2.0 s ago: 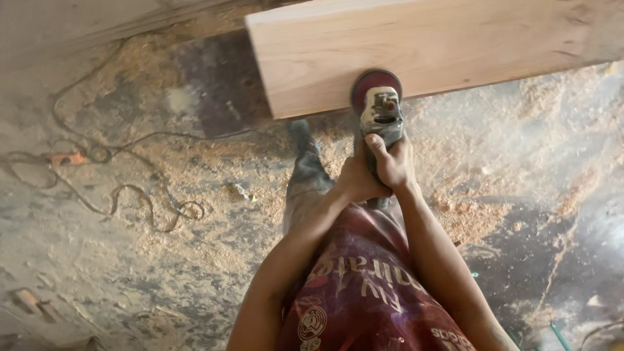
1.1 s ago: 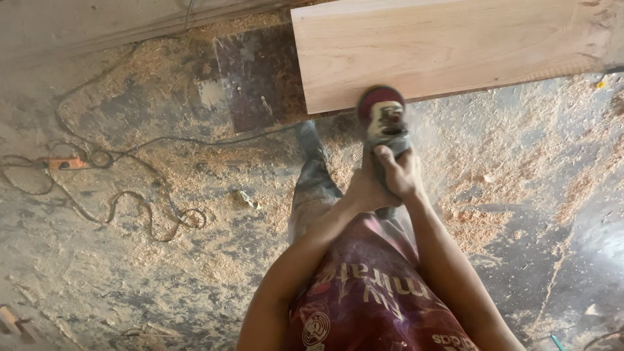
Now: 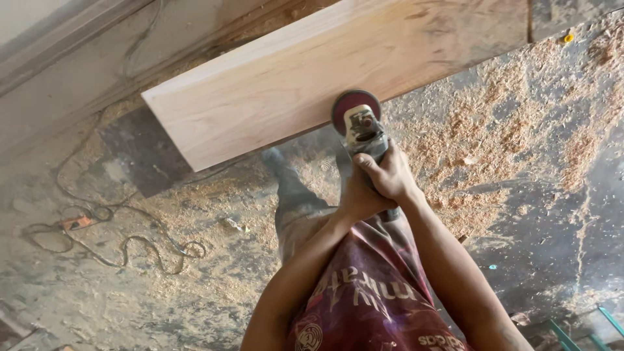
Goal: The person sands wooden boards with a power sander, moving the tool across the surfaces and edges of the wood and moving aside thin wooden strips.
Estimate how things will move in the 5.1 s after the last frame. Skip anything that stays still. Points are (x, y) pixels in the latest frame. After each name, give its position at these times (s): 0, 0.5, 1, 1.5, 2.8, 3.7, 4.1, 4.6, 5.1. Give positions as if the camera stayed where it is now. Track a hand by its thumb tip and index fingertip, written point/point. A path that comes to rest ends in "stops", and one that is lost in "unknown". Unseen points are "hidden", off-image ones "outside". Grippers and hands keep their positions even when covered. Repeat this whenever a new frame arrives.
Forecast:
angle grinder sander with maroon disc: (365, 137) (430, 131) (376, 142) (458, 134) (456, 131) (370, 145) (473, 121) (417, 124) (408, 121)
left hand: (401, 196)/(376, 155) (435, 194)/(409, 151) (416, 206)/(392, 164) (487, 196)/(458, 155) (477, 190)/(464, 153) (417, 189)/(401, 159) (490, 184)/(462, 138) (437, 180)/(421, 142) (443, 184)/(422, 142)
right hand: (358, 157)/(374, 137) (424, 140)/(420, 136) (372, 161)/(387, 144) (454, 150)/(461, 134) (453, 147)/(456, 132) (370, 165)/(390, 145) (468, 133)/(474, 122) (412, 141)/(418, 126) (404, 142)/(416, 127)

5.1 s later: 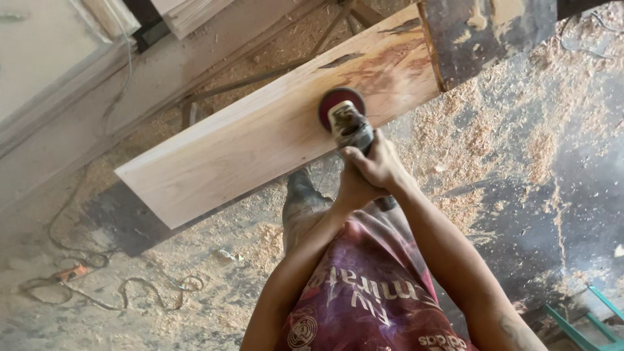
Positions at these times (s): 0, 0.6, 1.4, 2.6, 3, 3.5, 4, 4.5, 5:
angle grinder sander with maroon disc: (352, 132) (445, 114) (352, 122) (294, 129) (316, 123) (420, 89) (410, 97) (317, 132) (420, 103)
left hand: (393, 185)/(370, 148) (454, 180)/(431, 133) (396, 175)/(370, 140) (342, 179)/(323, 142) (369, 171)/(343, 136) (449, 156)/(415, 103) (423, 164)/(396, 115) (373, 181)/(345, 144) (451, 167)/(421, 117)
right hand: (347, 151)/(362, 136) (437, 125)/(441, 119) (347, 141)/(367, 129) (287, 147)/(312, 133) (310, 139)/(333, 128) (411, 98)/(418, 96) (406, 107)/(407, 100) (312, 152)/(336, 136) (411, 116)/(425, 107)

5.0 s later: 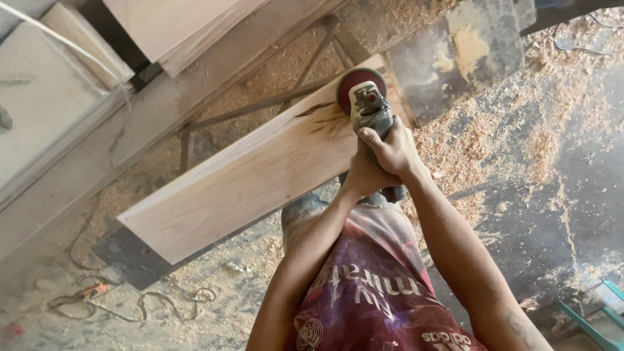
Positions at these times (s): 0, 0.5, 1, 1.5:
angle grinder sander with maroon disc: (371, 116) (365, 116) (321, 139) (398, 114)
left hand: (406, 177)/(376, 129) (390, 180)/(365, 137) (369, 192)/(344, 154) (418, 180)/(395, 125)
right hand: (362, 130)/(379, 118) (357, 131)/(367, 121) (317, 160)/(339, 145) (392, 123)/(395, 116)

